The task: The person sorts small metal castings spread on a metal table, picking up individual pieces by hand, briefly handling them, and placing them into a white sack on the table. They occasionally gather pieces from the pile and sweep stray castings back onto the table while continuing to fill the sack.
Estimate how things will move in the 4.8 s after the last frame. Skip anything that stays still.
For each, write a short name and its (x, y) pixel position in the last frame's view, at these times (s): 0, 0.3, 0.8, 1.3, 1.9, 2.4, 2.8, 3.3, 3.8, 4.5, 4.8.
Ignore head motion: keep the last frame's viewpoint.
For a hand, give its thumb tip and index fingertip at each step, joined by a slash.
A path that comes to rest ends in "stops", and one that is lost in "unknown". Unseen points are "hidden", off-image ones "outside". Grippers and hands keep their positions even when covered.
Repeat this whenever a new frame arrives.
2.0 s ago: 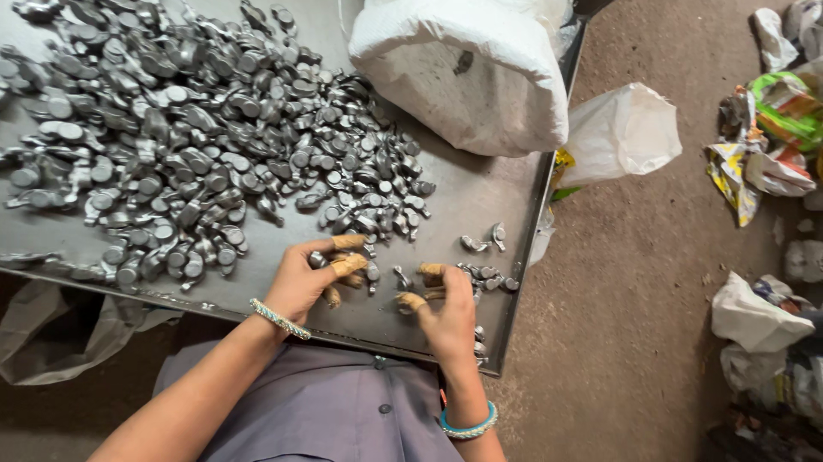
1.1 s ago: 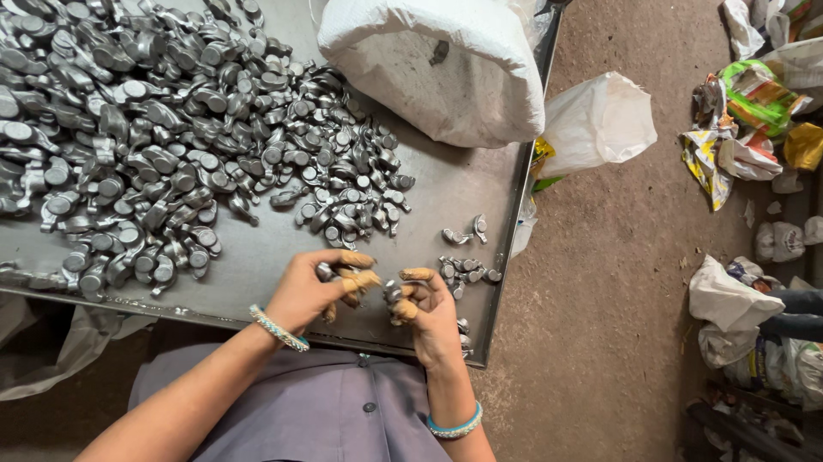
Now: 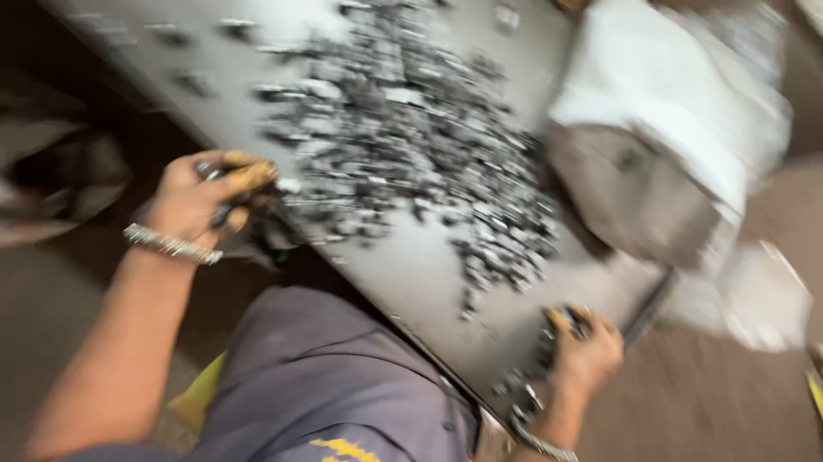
handful of metal castings: (213, 177) (75, 210) (95, 240) (93, 227) (398, 203) (426, 235) (424, 245) (438, 299) (437, 292) (435, 304) (440, 308)
small metal casting: (285, 187) (155, 194) hidden hidden hidden hidden hidden hidden hidden hidden hidden
small metal casting: hidden hidden hidden hidden hidden (491, 301) (489, 332) hidden hidden hidden hidden
left hand: (254, 174)/(257, 169) (127, 187)/(129, 186) (123, 203)/(122, 208) (96, 178)/(104, 184) (431, 233)/(435, 227) (446, 249)/(445, 226) (449, 259)/(443, 237) (456, 266)/(467, 290) (453, 263)/(464, 278) (458, 282)/(468, 295) (454, 283)/(468, 298)
right hand: (554, 315)/(578, 310) (565, 307)/(578, 305) (392, 261)/(402, 239) (298, 245)/(288, 230) (468, 277)/(494, 254) (492, 309)/(502, 293) (506, 347)/(507, 330) (491, 293)/(502, 272) (494, 326)/(509, 309) (502, 328)/(505, 311) (502, 304)/(515, 281)

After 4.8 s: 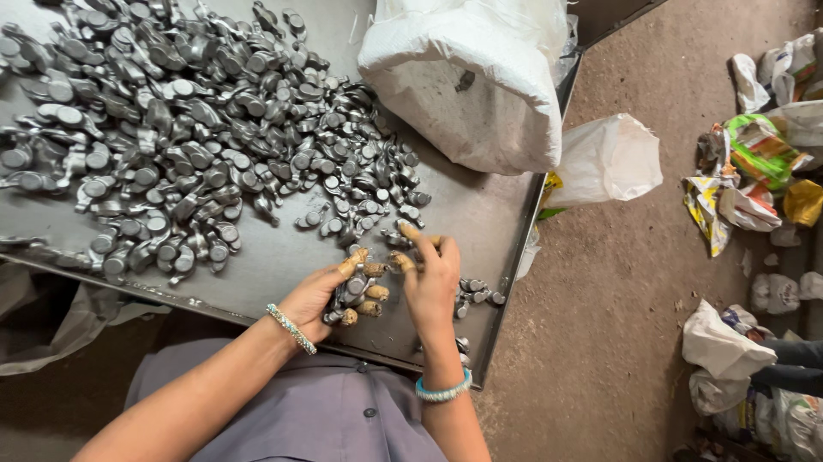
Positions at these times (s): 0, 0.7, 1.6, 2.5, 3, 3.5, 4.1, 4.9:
handful of metal castings: (348, 290) (343, 284) (455, 54) hidden hidden hidden hidden hidden
small metal casting: (395, 239) (411, 275) hidden hidden hidden hidden hidden hidden
small metal casting: hidden hidden hidden hidden hidden (370, 272) (395, 272) hidden
left hand: (351, 261)/(374, 268) (346, 254)/(365, 261) (479, 46)/(479, 45) (370, 288)/(372, 268) (360, 272)/(366, 272) (318, 253)/(300, 203) (344, 283)/(316, 229) (340, 243)/(351, 255)
right hand: (405, 263)/(408, 237) (417, 288)/(421, 274) (390, 244)/(404, 214) (403, 282)/(404, 266) (393, 286)/(389, 274) (382, 279)/(380, 256) (398, 285)/(409, 268) (376, 294)/(385, 276)

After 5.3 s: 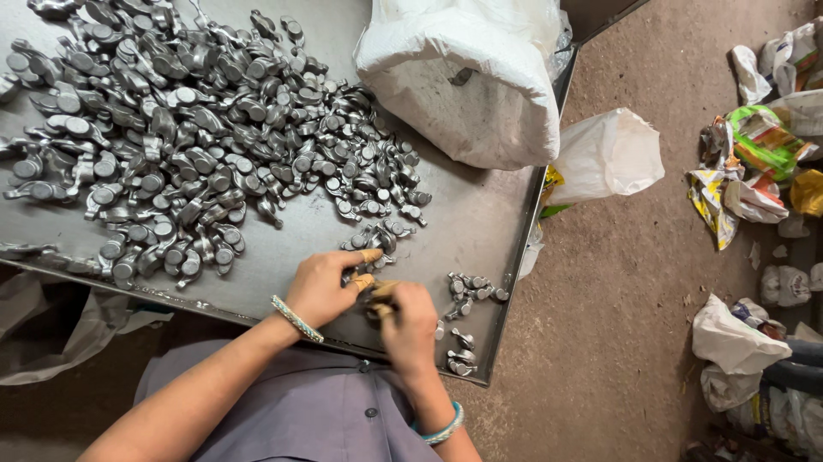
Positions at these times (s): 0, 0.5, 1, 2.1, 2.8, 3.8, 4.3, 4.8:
handful of metal castings: (350, 275) (359, 291) (355, 291) (349, 288) (314, 254) (125, 270) hidden hidden
small metal casting: (369, 298) (401, 287) (403, 292) (398, 289) hidden hidden hidden hidden
small metal casting: hidden hidden hidden hidden hidden (374, 275) (380, 275) (399, 279)
left hand: (368, 279)/(374, 251) (394, 309)/(377, 286) (381, 297)/(380, 299) (372, 296)/(377, 292) (347, 258)/(350, 235) (176, 276)/(176, 267) unknown
right hand: (380, 305)/(381, 292) (417, 293)/(422, 277) (417, 295)/(414, 281) (410, 299)/(418, 274) (370, 286)/(401, 265) (367, 295)/(388, 265) (386, 285)/(399, 271) (409, 287)/(404, 272)

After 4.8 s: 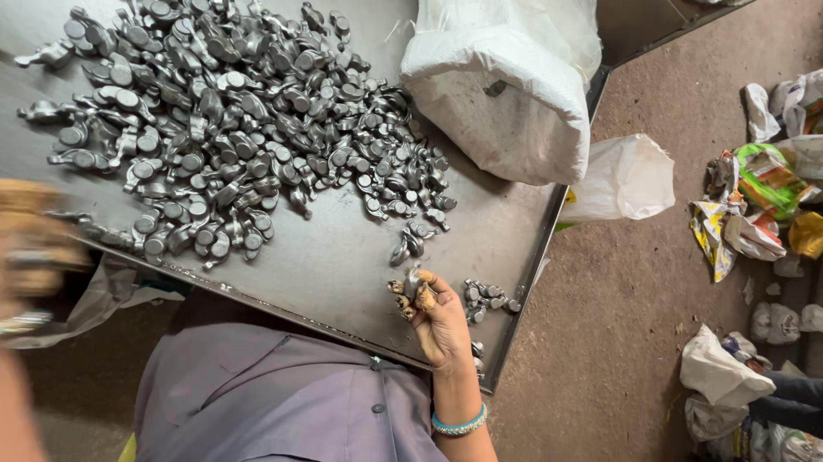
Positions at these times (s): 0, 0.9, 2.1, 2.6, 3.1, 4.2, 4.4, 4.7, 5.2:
handful of metal castings: hidden (333, 278) (352, 283) (361, 289) (353, 286) (364, 294) (376, 296) (460, 147) hidden
small metal casting: hidden (407, 238) (425, 272) hidden hidden hidden hidden hidden hidden
small metal casting: hidden (417, 227) (417, 227) (417, 227) (420, 264) (422, 282) hidden hidden hidden
right hand: (422, 289)/(417, 273) (427, 289)/(433, 271) (430, 283)/(433, 269) (409, 249)/(424, 227) (415, 274)/(432, 265) (419, 295)/(440, 278) (423, 299)/(425, 278) (454, 262)/(468, 241) (428, 219)/(443, 198)

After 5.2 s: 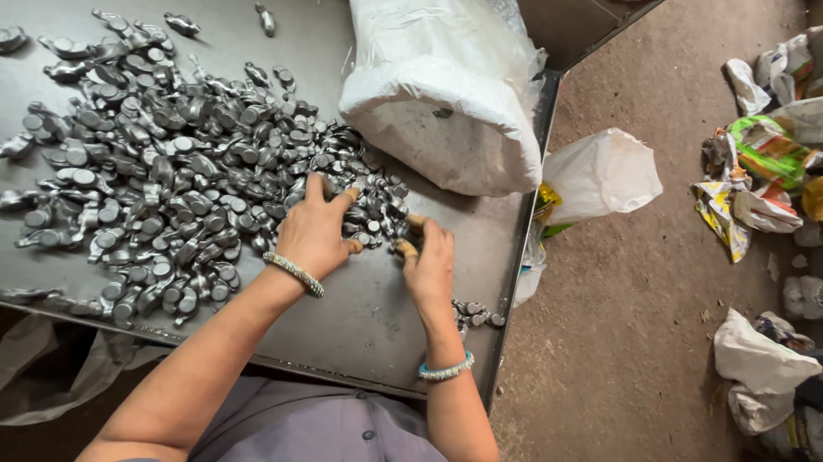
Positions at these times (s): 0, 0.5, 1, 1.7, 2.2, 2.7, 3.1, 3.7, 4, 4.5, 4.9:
small metal casting: hidden (378, 291) (388, 312) hidden hidden hidden hidden hidden hidden hidden hidden
small metal casting: hidden hidden hidden (393, 294) (402, 301) (398, 309) (393, 312) hidden hidden hidden hidden
small metal casting: hidden hidden hidden hidden hidden hidden hidden hidden (391, 269) (384, 301) (381, 309)
left hand: (356, 247)/(354, 195) (346, 265)/(357, 221) (373, 325)/(376, 294) (100, 342)/(90, 324) unknown
right hand: (403, 244)/(415, 222) (400, 306)/(402, 285) (406, 321)/(419, 301) (392, 324)/(387, 299) (423, 301)/(427, 287) (421, 308)/(425, 296) (409, 313)/(410, 299) (391, 298)/(395, 276) (400, 278)/(407, 258) (394, 315)/(411, 294) (395, 307)/(401, 291)

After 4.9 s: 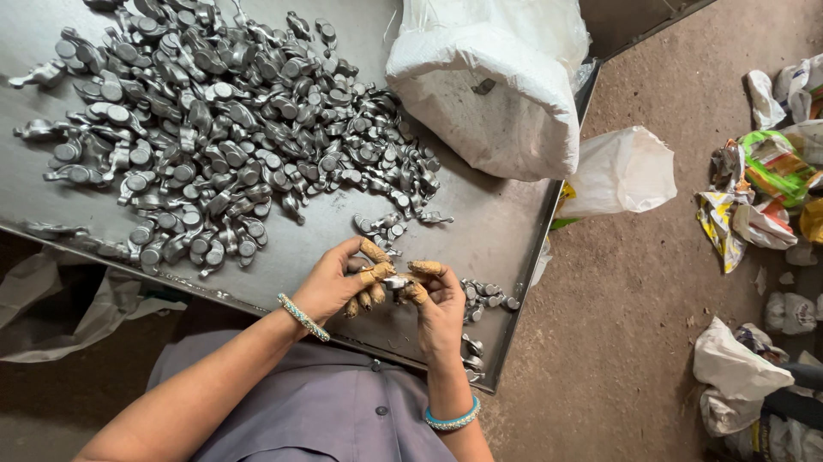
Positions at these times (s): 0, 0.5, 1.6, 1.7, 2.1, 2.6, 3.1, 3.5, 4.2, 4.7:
handful of metal castings: hidden hidden hidden hidden (349, 297) (334, 252) (354, 274) (365, 286) (357, 264) (363, 278)
small metal casting: hidden hidden hidden hidden (381, 246) (399, 266) (413, 272) hidden hidden hidden
left hand: (383, 269)/(383, 264) (386, 276)/(385, 273) (381, 311)/(375, 298) (379, 311)/(374, 298) (349, 263)/(361, 272) (364, 258)/(365, 223) (383, 286)/(389, 256) (377, 256)/(390, 268) (385, 259)/(385, 218) (390, 272)/(392, 237)
right hand: (411, 282)/(418, 266) (413, 286)/(422, 272) (404, 284)/(393, 266) (405, 284)/(394, 266) (390, 283)/(393, 264) (409, 278)/(418, 261) (434, 287)/(422, 269) (409, 265)/(411, 241) (423, 270)/(439, 251) (433, 255)/(444, 235)

